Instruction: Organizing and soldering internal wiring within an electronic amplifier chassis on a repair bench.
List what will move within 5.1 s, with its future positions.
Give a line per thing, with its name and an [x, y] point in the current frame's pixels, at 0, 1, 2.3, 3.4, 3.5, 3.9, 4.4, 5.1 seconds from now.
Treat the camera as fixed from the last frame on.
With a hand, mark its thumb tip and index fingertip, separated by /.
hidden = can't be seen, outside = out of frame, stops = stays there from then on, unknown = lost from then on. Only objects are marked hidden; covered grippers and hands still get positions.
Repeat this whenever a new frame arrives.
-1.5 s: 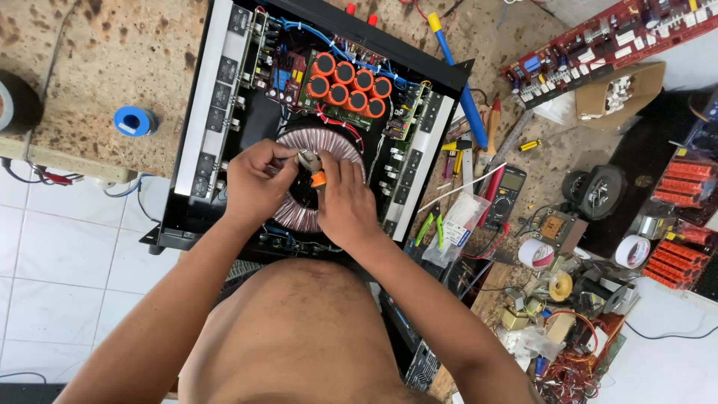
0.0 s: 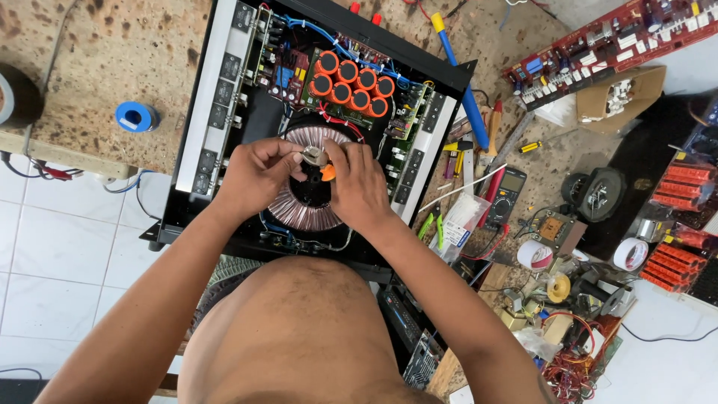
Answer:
orange-handled pliers: [324, 168] [325, 169] [320, 172] [322, 171] [322, 170] [406, 200] [437, 184] [436, 191]
small component with wire leads: [305, 154] [307, 154] [305, 149] [306, 149] [306, 148] [294, 124] [275, 111] [166, 223]
left hand: [299, 160]/[305, 158] [301, 157]/[306, 152] [304, 154]/[301, 151] [304, 155]/[304, 149] [303, 155]/[303, 150] [294, 129]/[293, 132] [273, 126]/[271, 112] [164, 220]/[169, 204]
right hand: [342, 173]/[325, 138] [341, 172]/[325, 142] [328, 200]/[335, 148] [333, 188]/[331, 151] [334, 188]/[330, 152] [391, 210]/[413, 186] [424, 196]/[445, 185] [422, 200]/[446, 188]

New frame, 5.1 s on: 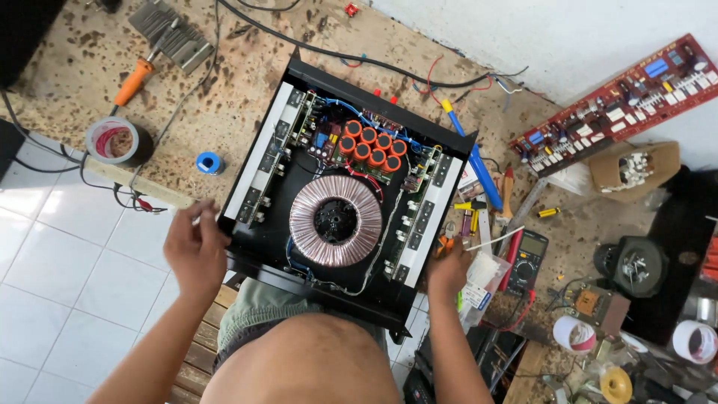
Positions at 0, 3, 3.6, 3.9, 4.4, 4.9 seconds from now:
small component with wire leads: [204, 215] [268, 129] [271, 150] [264, 150] stops
right hand: [432, 250]/[456, 240] [265, 144]/[273, 140] [271, 156]/[274, 154] [266, 154]/[268, 154] [250, 164]/[267, 146] [239, 179]/[244, 168]

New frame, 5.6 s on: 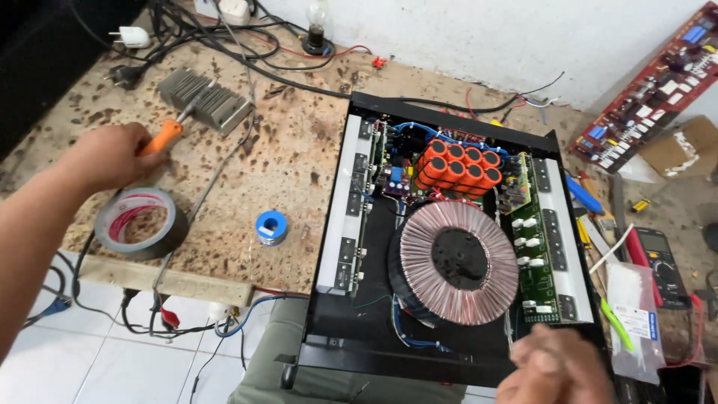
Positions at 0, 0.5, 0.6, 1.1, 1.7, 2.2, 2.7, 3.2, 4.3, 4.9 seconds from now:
orange-handled soldering iron: [168, 131] [223, 197] [237, 214] [344, 343] [588, 341] [538, 367] [543, 359] [567, 343] [559, 338] [554, 339]
left hand: [168, 157]/[143, 165] [72, 236]/[85, 225] [89, 263]/[103, 253] [231, 388]/[241, 339] [395, 131]/[391, 127] [394, 134]/[396, 131] [396, 132]/[398, 130] [514, 169]/[518, 163] [505, 176]/[514, 163] [507, 159]/[504, 158]
right hand: [535, 353]/[521, 344] [344, 402]/[332, 395] outside/[278, 398] [327, 395]/[323, 374] [554, 352]/[561, 343] [522, 374]/[501, 354] [527, 372]/[508, 350] [527, 359]/[538, 346] [518, 356]/[533, 340] [510, 362]/[528, 346]

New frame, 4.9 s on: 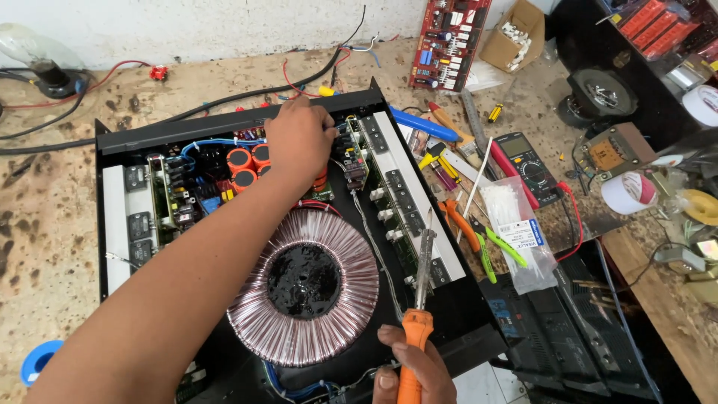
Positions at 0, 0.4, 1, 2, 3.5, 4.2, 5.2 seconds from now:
left hand: [331, 131]/[326, 132] [328, 125]/[325, 131] [329, 125]/[325, 129] [335, 146]/[338, 145] [330, 139]/[333, 143] [336, 161]/[332, 166] [336, 164]/[326, 161]
right hand: [386, 371]/[397, 345] [388, 372]/[395, 346] [409, 383]/[402, 349] [391, 365]/[399, 345] [391, 365]/[398, 345] [392, 367]/[399, 344] [404, 348]/[401, 326]

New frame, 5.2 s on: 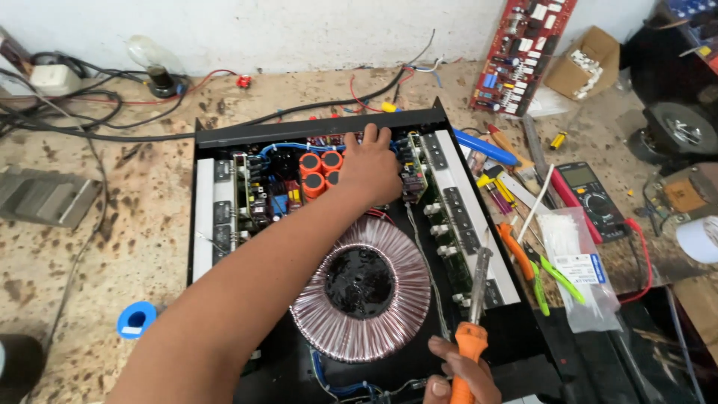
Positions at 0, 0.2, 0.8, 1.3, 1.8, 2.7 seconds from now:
left hand: [398, 176]/[387, 172] [397, 180]/[385, 179] [338, 142]/[341, 143] [250, 176]/[265, 172] [252, 176]/[262, 168] [194, 160]/[204, 137]
right hand: [450, 364]/[448, 341] [451, 365]/[449, 344] [468, 361]/[460, 338] [455, 382]/[462, 353] [456, 387]/[462, 357] [455, 360]/[464, 347]

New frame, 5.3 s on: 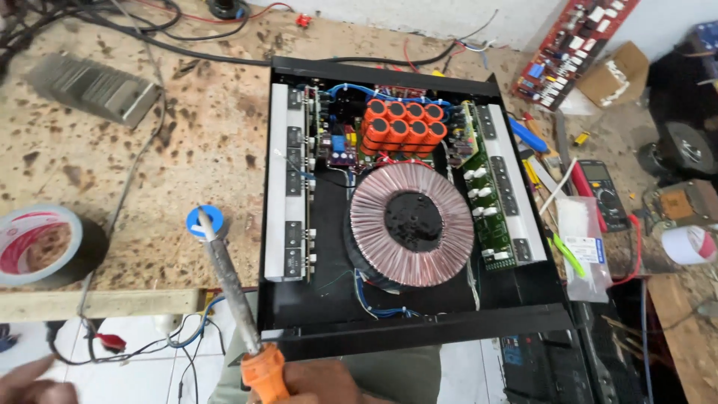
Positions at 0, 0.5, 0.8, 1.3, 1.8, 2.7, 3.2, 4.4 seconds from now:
orange-handled soldering iron: [261, 365] [352, 256] [402, 150] [387, 140] [379, 141] [377, 143] [372, 145] [366, 139]
strand of solder wire: hidden [266, 288] [227, 179] [253, 163] stops
left hand: [223, 366]/[202, 351] [232, 304]/[234, 302] [212, 196]/[218, 198] [248, 177]/[244, 193] [249, 179]/[247, 193] stops
right hand: [263, 389]/[255, 397] [358, 306]/[364, 303] [440, 171]/[426, 146] [417, 131]/[397, 134] [406, 133]/[393, 135] [402, 136]/[393, 137] [395, 140]/[389, 138] [388, 132]/[387, 133]

